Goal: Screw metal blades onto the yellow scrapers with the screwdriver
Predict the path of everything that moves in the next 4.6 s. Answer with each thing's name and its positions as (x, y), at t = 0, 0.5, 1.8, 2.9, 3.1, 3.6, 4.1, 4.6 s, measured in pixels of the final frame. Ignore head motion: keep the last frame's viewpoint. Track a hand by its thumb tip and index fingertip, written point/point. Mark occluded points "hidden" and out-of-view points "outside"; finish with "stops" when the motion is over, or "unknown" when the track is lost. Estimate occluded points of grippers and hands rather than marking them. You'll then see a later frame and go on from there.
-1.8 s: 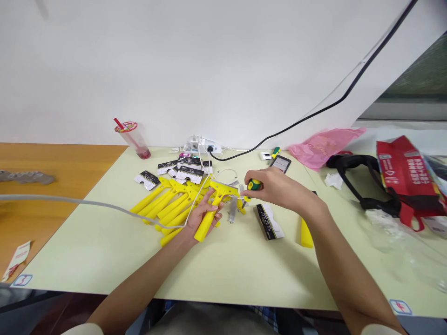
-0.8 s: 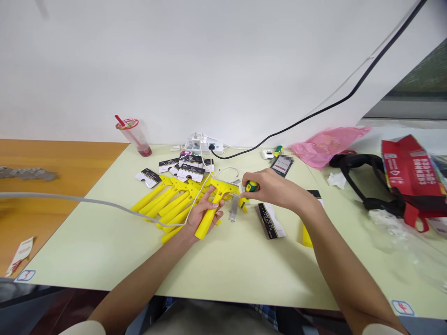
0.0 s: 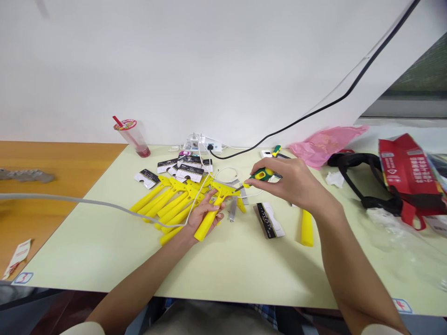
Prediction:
green and yellow screwdriver: (259, 177) (256, 177) (255, 178) (254, 179) (249, 177) (244, 176) (239, 177) (236, 177)
right hand: (248, 179)/(254, 177) (247, 181)/(252, 178) (247, 181)/(252, 178) (244, 182)/(251, 179) (241, 181)/(243, 177) (238, 178)/(235, 170) (234, 181)/(227, 169) (232, 182)/(222, 164)

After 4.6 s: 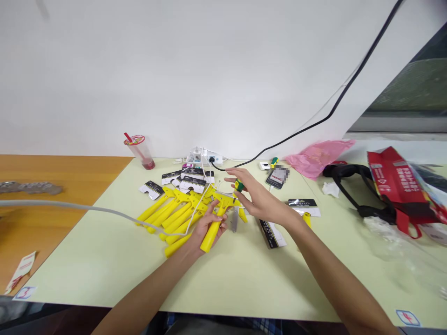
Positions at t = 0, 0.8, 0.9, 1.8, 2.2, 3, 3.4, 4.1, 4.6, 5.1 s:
yellow scraper with metal blade: (218, 219) (218, 221) (216, 220) (206, 191) (203, 159) (195, 153) (197, 154) (220, 202) (223, 217) (223, 219)
green and yellow screwdriver: (238, 187) (224, 184) (219, 184) (289, 172) (290, 174) (266, 165) (266, 165) (303, 181) (264, 147) (260, 176)
left hand: (223, 220)/(217, 199) (223, 220)/(217, 200) (221, 218)/(215, 198) (209, 193)/(206, 168) (206, 167)/(203, 131) (195, 156)/(193, 122) (198, 161)/(196, 124) (223, 203)/(223, 182) (227, 218)/(225, 202) (227, 220)/(226, 204)
right hand: (234, 192)/(225, 176) (227, 187)/(222, 166) (228, 189)/(217, 167) (305, 176)/(309, 171) (303, 182)/(309, 181) (260, 183)/(274, 168) (267, 186)/(267, 188) (307, 185)/(310, 185) (278, 165)/(283, 148) (272, 200)/(281, 194)

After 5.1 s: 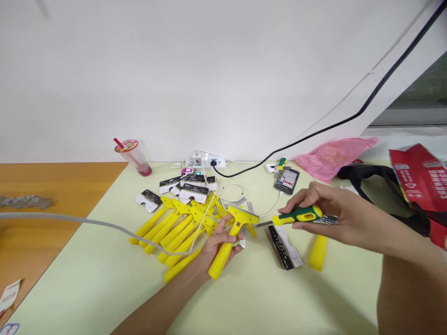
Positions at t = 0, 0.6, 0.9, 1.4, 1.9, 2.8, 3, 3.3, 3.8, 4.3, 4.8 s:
green and yellow screwdriver: (292, 217) (284, 212) (278, 202) (271, 203) (269, 204) (253, 218) (257, 223) (257, 217) (252, 215) (258, 213) (263, 217)
left hand: (235, 239)/(232, 217) (234, 236)/(230, 212) (233, 234)/(229, 211) (233, 234)/(227, 209) (233, 235)/(228, 209) (232, 234)/(225, 209) (232, 234)/(225, 208) (232, 235)/(226, 208) (232, 237)/(229, 212) stops
right hand: (294, 226)/(303, 216) (292, 229)/(296, 225) (290, 220)/(291, 214) (281, 221)/(279, 210) (278, 221)/(276, 214) (265, 215)/(259, 206) (266, 218)/(260, 212) (262, 215)/(257, 206) (252, 219)/(252, 212) (262, 215)/(255, 207) (260, 220)/(263, 212)

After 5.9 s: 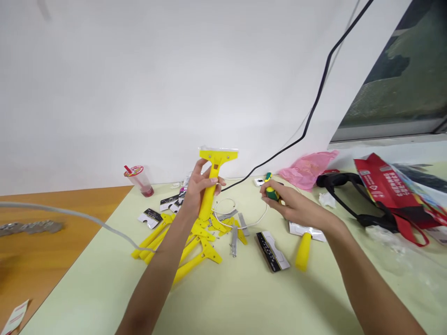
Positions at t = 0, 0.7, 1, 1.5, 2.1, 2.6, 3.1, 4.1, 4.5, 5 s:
yellow scraper with metal blade: (212, 177) (204, 184) (204, 184) (190, 171) (178, 165) (183, 165) (191, 168) (208, 196) (207, 196) (210, 194)
green and yellow screwdriver: (272, 195) (264, 222) (264, 224) (266, 200) (236, 188) (237, 186) (237, 183) (235, 182) (236, 182) (240, 180)
black and white cardboard sleeve: (272, 251) (271, 252) (268, 251) (231, 197) (205, 184) (201, 181) (199, 178) (198, 190) (199, 185) (198, 179)
left hand: (220, 181)/(211, 159) (217, 183)/(214, 172) (216, 184)/(214, 171) (197, 166)/(196, 159) (177, 158)/(174, 154) (183, 159)/(179, 155) (190, 161)/(196, 161) (206, 185)/(206, 186) (206, 179)/(207, 186) (205, 171)/(208, 178)
right hand: (264, 199)/(262, 198) (266, 237)/(260, 231) (262, 237)/(261, 235) (245, 200)/(249, 203) (216, 193)/(219, 196) (216, 187)/(224, 192) (215, 180)/(223, 184) (214, 181)/(219, 184) (214, 180)/(223, 182) (217, 175)/(220, 172)

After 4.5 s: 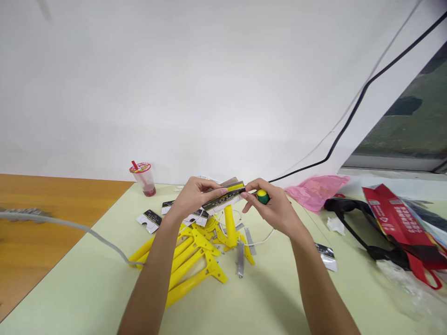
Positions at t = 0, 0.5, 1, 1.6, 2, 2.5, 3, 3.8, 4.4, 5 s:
yellow scraper with metal blade: (228, 208) (235, 208) (237, 215) (261, 205) (259, 204) (261, 207) (249, 192) (234, 205) (239, 208) (257, 233)
green and yellow screwdriver: (263, 197) (271, 197) (268, 201) (284, 191) (280, 191) (281, 193) (286, 195) (274, 198) (275, 196) (296, 212)
black and white cardboard sleeve: (224, 196) (228, 191) (229, 195) (249, 187) (251, 188) (252, 191) (243, 183) (240, 183) (239, 181) (266, 210)
left hand: (231, 189)/(228, 197) (235, 182)/(231, 188) (239, 189)/(229, 193) (247, 206)/(252, 184) (248, 208)/(249, 193) (252, 213)/(251, 200) (239, 187)/(232, 187) (233, 186)/(224, 184) (238, 184)/(228, 168) (263, 212)/(258, 201)
right hand: (240, 193)/(245, 195) (247, 188)/(246, 184) (244, 192)/(243, 190) (264, 180)/(265, 171) (263, 180)/(265, 173) (263, 185)/(267, 182) (261, 185)/(265, 175) (250, 187)/(261, 191) (250, 186)/(260, 180) (269, 215)/(271, 214)

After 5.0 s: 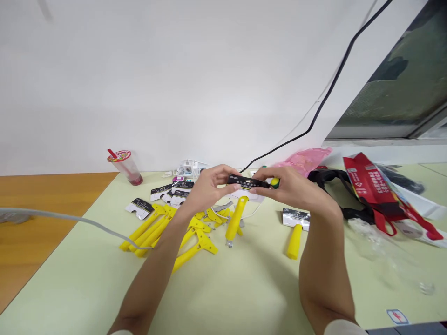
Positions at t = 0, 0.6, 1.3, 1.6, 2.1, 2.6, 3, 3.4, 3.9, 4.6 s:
yellow scraper with metal blade: (240, 207) (284, 230) (287, 232) stops
green and yellow screwdriver: (275, 183) (304, 200) (257, 212) (252, 213) (243, 215) (233, 216) (280, 185) (288, 183) (289, 181) (293, 191)
black and white cardboard sleeve: (247, 185) (287, 210) (289, 214) stops
yellow scraper without blade: (194, 250) (194, 250) (194, 250) (188, 255) (189, 258) (206, 237) (238, 192) (241, 202) (251, 201) (251, 211)
left hand: (244, 187)/(240, 178) (214, 178)/(214, 175) (190, 184)/(190, 181) (200, 190)/(198, 188) (222, 192)/(219, 191) (234, 196)/(229, 196) (254, 203)/(243, 192) (257, 184)/(259, 194) (268, 192)/(262, 187) (243, 176)/(239, 174)
right hand: (250, 190)/(254, 189) (288, 209)/(293, 210) (242, 217)/(244, 215) (201, 260)/(205, 238) (204, 251)/(210, 241) (222, 230)/(224, 226) (252, 185)/(253, 183) (262, 180)/(257, 177) (265, 180)/(261, 185) (270, 190)/(267, 196)

